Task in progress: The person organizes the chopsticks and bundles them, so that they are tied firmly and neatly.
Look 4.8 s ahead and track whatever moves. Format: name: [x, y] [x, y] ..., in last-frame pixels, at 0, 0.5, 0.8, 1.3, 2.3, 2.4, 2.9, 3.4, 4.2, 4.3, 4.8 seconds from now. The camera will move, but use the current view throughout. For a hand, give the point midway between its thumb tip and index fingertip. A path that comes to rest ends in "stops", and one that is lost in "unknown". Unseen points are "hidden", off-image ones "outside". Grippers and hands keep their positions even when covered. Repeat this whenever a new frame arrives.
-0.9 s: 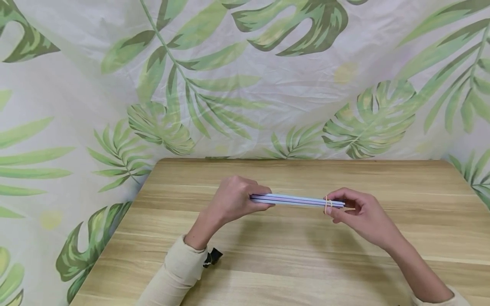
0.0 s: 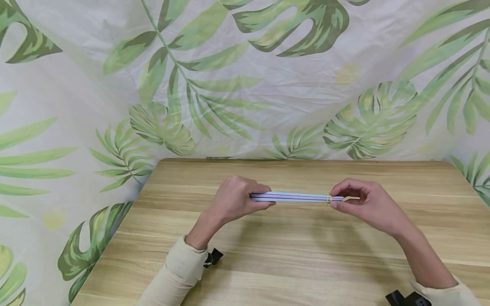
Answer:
bundle of pastel blue and purple chopsticks: [290, 197] [291, 197] [293, 200] [294, 202] [294, 198] [295, 198] [296, 203] [295, 200] [298, 206] [298, 207] [297, 202]
yellow rubber band: [329, 199] [329, 198] [327, 202] [326, 204] [322, 199] [322, 199] [321, 205] [318, 201] [317, 207] [318, 208] [315, 202]
left hand: [263, 200] [263, 200] [265, 203] [268, 203] [265, 199] [266, 199] [270, 203] [268, 201] [272, 206] stops
right hand: [321, 200] [319, 199] [313, 202] [306, 203] [313, 202] [311, 201] [303, 204] [311, 201] [304, 207] [302, 209] [309, 206]

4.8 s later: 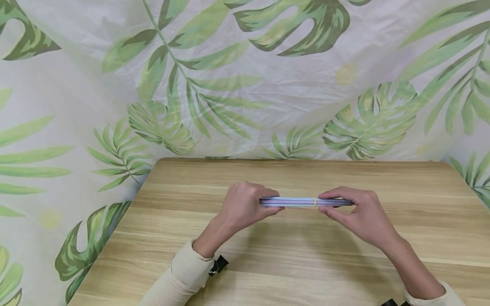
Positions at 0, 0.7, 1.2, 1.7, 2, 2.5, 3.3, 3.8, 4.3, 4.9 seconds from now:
bundle of pastel blue and purple chopsticks: [297, 202] [298, 206] [301, 210] [299, 209] [301, 211] [300, 209] [299, 212] stops
yellow rubber band: [315, 202] [313, 208] [315, 211] [312, 210] [310, 213] [309, 210] [307, 212] [306, 215] [306, 217] [302, 214]
left hand: [271, 204] [273, 207] [276, 210] [275, 209] [277, 211] stops
right hand: [309, 206] [302, 210] [300, 212] [303, 211] [299, 213] [302, 213] [300, 215] [296, 216] stops

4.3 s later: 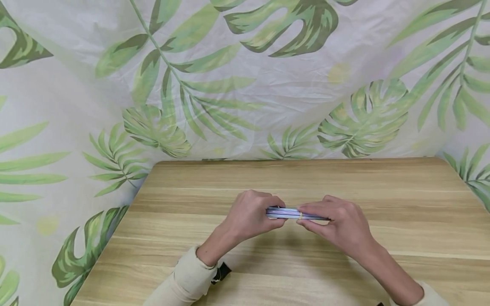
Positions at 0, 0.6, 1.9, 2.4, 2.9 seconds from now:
yellow rubber band: [301, 216] [298, 213] [290, 214] stops
left hand: [274, 213] [272, 212] [257, 211] [251, 213] [252, 217]
right hand: [290, 215] [291, 215] [325, 221] [327, 220] [321, 221]

